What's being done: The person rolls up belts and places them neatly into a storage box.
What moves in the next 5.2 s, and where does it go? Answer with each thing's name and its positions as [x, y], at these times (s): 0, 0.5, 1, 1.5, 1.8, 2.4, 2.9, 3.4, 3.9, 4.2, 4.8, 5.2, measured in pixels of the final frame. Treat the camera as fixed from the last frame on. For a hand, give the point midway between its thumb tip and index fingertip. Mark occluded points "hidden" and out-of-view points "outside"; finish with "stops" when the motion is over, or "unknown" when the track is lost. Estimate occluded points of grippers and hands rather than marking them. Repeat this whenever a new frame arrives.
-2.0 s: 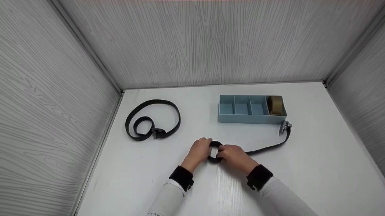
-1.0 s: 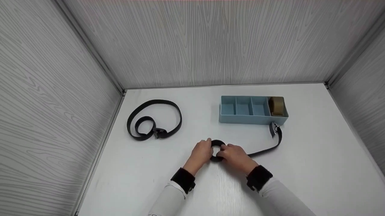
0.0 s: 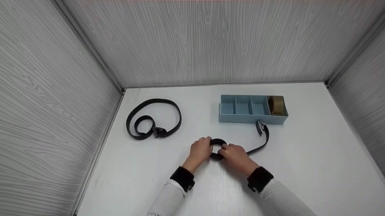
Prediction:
black belt with silver buckle: [218, 143] [218, 144] [220, 143] [218, 145] [220, 153] [221, 154] [221, 152] [221, 154] [219, 151] [218, 150] [220, 147] [222, 145]
left hand: [208, 141] [210, 141] [210, 144] [208, 143] [207, 143] [205, 143] [205, 142] [207, 143] [210, 147] stops
right hand: [219, 152] [219, 157] [219, 156] [221, 155] [237, 143] [268, 139] [250, 137] [226, 167] [218, 161] [219, 163] [222, 162] [220, 159]

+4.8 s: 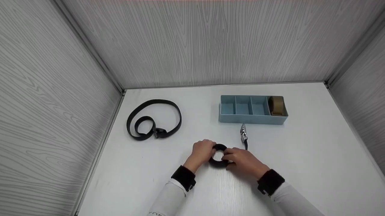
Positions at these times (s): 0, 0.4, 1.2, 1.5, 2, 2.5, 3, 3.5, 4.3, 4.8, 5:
right hand: [222, 162] [220, 159] [224, 158] [224, 160] [222, 159] [224, 159] [223, 156] [222, 155] [221, 155] [222, 154] [223, 149]

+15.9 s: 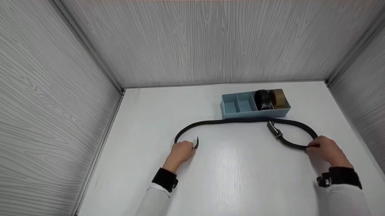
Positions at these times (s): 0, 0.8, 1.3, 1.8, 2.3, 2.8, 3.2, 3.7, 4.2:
left hand: [190, 148] [200, 140] [196, 141] [204, 144] [203, 143] [191, 142] [189, 141] stops
right hand: [303, 146] [280, 141] [262, 129] [245, 131] [219, 131] [223, 132] [226, 132] stops

